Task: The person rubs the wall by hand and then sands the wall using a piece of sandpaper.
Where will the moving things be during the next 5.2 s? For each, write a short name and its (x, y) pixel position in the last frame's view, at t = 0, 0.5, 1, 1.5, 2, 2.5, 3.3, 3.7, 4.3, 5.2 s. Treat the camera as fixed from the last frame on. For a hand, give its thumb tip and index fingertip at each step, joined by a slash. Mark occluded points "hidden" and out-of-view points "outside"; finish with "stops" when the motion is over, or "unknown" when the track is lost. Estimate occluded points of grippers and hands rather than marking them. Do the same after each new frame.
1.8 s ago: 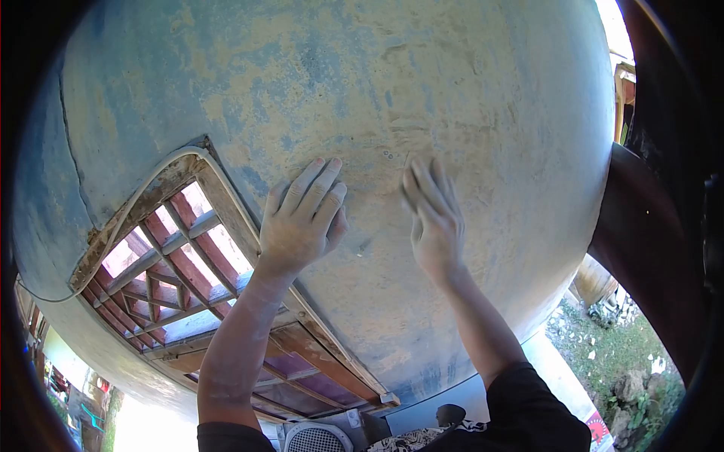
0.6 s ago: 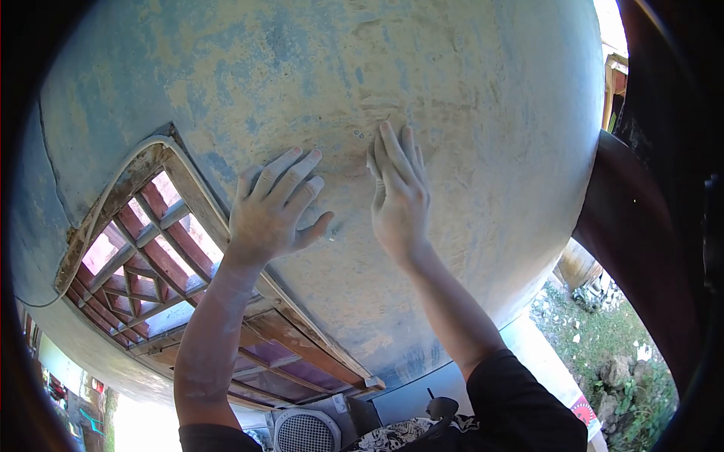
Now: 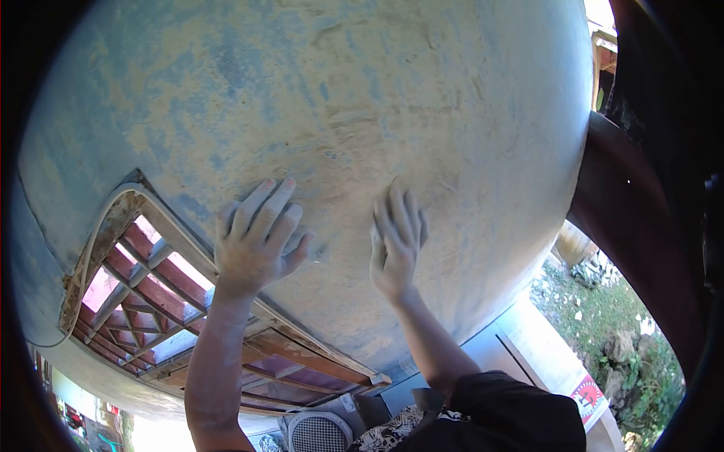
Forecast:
folded piece of sandpaper: (396, 209) (411, 220) (411, 208) (412, 185) (416, 178) (409, 194) (413, 189) (417, 189) (411, 208) (416, 191)
left hand: (302, 230)/(293, 211) (344, 201)/(335, 154) (359, 211)/(358, 167) (361, 214)/(360, 171) (361, 216)/(360, 174) (361, 215)/(360, 177) (362, 217)/(360, 180) (361, 216)/(360, 182) (331, 190)/(338, 143) (333, 193)/(339, 156)
right hand: (382, 223)/(382, 199) (393, 231)/(392, 210) (390, 220)/(384, 199) (390, 197)/(385, 170) (396, 186)/(390, 161) (392, 207)/(385, 184) (401, 206)/(395, 182) (392, 201)/(391, 177) (390, 218)/(387, 194) (393, 194)/(393, 172)

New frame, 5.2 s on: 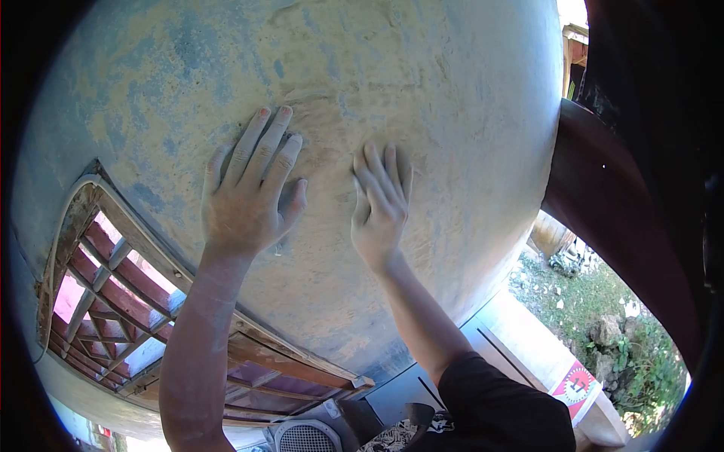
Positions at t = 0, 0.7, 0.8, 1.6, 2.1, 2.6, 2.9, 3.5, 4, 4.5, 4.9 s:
folded piece of sandpaper: (380, 173) (370, 186) (379, 174) (376, 215) (397, 223) (396, 216) (397, 203) (407, 181) (412, 180) (420, 186) (404, 186)
gray piece of sandpaper: hidden hidden hidden hidden hidden hidden hidden (259, 213) (269, 223) stops
left hand: (290, 177)/(295, 136) (287, 177)/(290, 140) (287, 176)/(289, 142) (283, 175)/(285, 146) (314, 141)/(325, 105) (332, 140)/(340, 111) (333, 137)/(341, 107) (293, 210)/(295, 174) (304, 217)/(305, 180) (305, 218)/(303, 180) (302, 221)/(302, 187)
right hand: (355, 178)/(355, 154) (355, 197)/(353, 172) (357, 182)/(354, 156) (351, 232)/(341, 212) (368, 235)/(365, 213) (371, 228)/(376, 206) (374, 214)/(381, 190) (381, 204)/(379, 180) (391, 199)/(392, 173) (393, 201)/(397, 177) (381, 208)/(381, 184)

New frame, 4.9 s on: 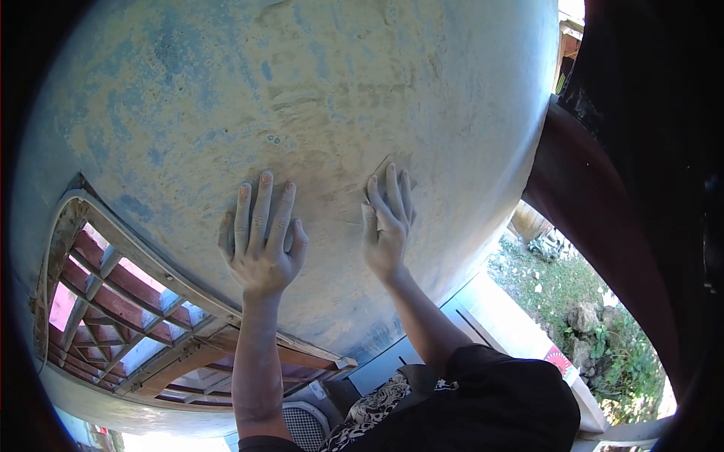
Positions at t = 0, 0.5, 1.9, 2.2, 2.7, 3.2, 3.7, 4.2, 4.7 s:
folded piece of sandpaper: (388, 183) (367, 205) (388, 200) (406, 175) (393, 194) (393, 182) (394, 184) (402, 192) (397, 177)
gray piece of sandpaper: (259, 226) (260, 228) (290, 236) stops
left hand: (288, 220)/(289, 188) (290, 219)/(289, 187) (316, 222)/(298, 197) (320, 223)/(304, 199) (319, 230)/(310, 206) (322, 225)/(311, 205) (321, 223)/(307, 207) stops
right hand: (365, 204)/(365, 181) (343, 224)/(340, 203) (373, 212)/(379, 184) (388, 183)/(399, 156) (373, 208)/(378, 183) (375, 199)/(377, 175) (378, 200)/(377, 179) (381, 210)/(378, 192) (377, 191)/(376, 170)

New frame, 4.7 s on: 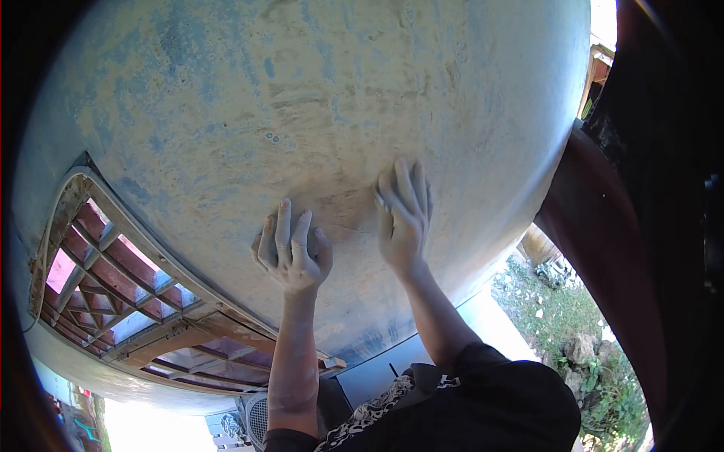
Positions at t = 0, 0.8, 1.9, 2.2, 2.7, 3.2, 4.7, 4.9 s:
folded piece of sandpaper: (402, 188) (397, 199) (415, 170) (417, 195) (410, 189) (410, 175) (401, 194) (412, 188)
right hand: (379, 199)/(380, 178) (378, 214)/(379, 192) (387, 191)/(394, 171) (390, 207)/(396, 187) (390, 200)/(398, 178) (391, 185)/(398, 163) (378, 212)/(381, 192) (391, 199)/(394, 181)

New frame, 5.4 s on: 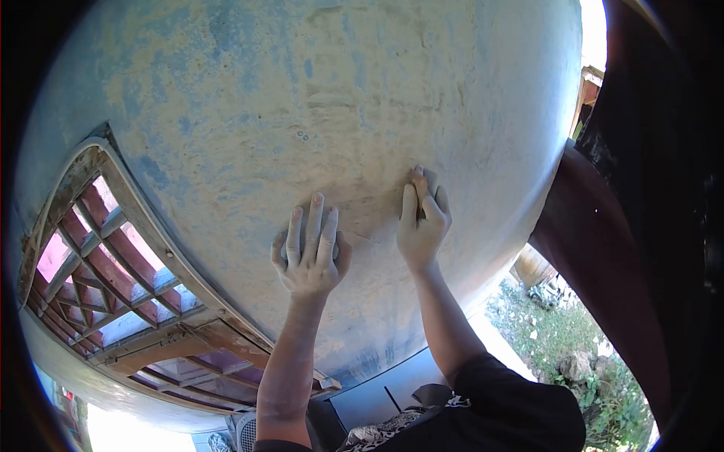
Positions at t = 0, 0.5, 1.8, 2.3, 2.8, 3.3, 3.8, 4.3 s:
folded piece of sandpaper: (422, 186) (415, 199) (415, 201) stops
right hand: (407, 188)/(415, 171) (394, 199)/(403, 181) (399, 205)/(404, 187) (395, 214)/(399, 198) (397, 217)/(400, 201) (398, 209)/(401, 193) (411, 212)/(407, 193) (403, 214)/(398, 193)

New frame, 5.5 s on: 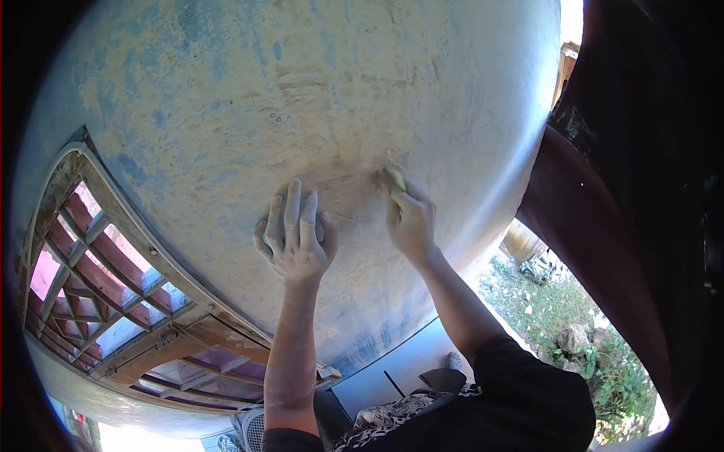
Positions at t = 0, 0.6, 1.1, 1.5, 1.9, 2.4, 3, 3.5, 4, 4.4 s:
folded piece of sandpaper: (394, 177) (399, 176) (385, 185) (393, 168) (388, 177) (396, 170) (387, 178) (393, 172) (384, 200) (378, 197)
gray piece of sandpaper: (293, 227) (293, 227) (294, 227) (294, 228) (294, 227) (294, 228) (293, 226) (293, 227) (274, 222) (275, 223)
left hand: (320, 213)/(312, 194) (319, 215)/(311, 194) (318, 213)/(311, 194) (318, 214)/(311, 198) (319, 215)/(313, 198) (319, 215)/(311, 200) (319, 213)/(312, 199) (318, 216)/(314, 204) (300, 211)/(298, 197) (302, 211)/(299, 199)
right hand: (384, 188)/(381, 167) (392, 189)/(388, 170) (384, 199)/(371, 175) (393, 183)/(383, 161) (389, 192)/(374, 171) (397, 185)/(384, 163) (387, 198)/(377, 182) (387, 189)/(380, 176) (356, 217)/(351, 200) (361, 206)/(354, 184)

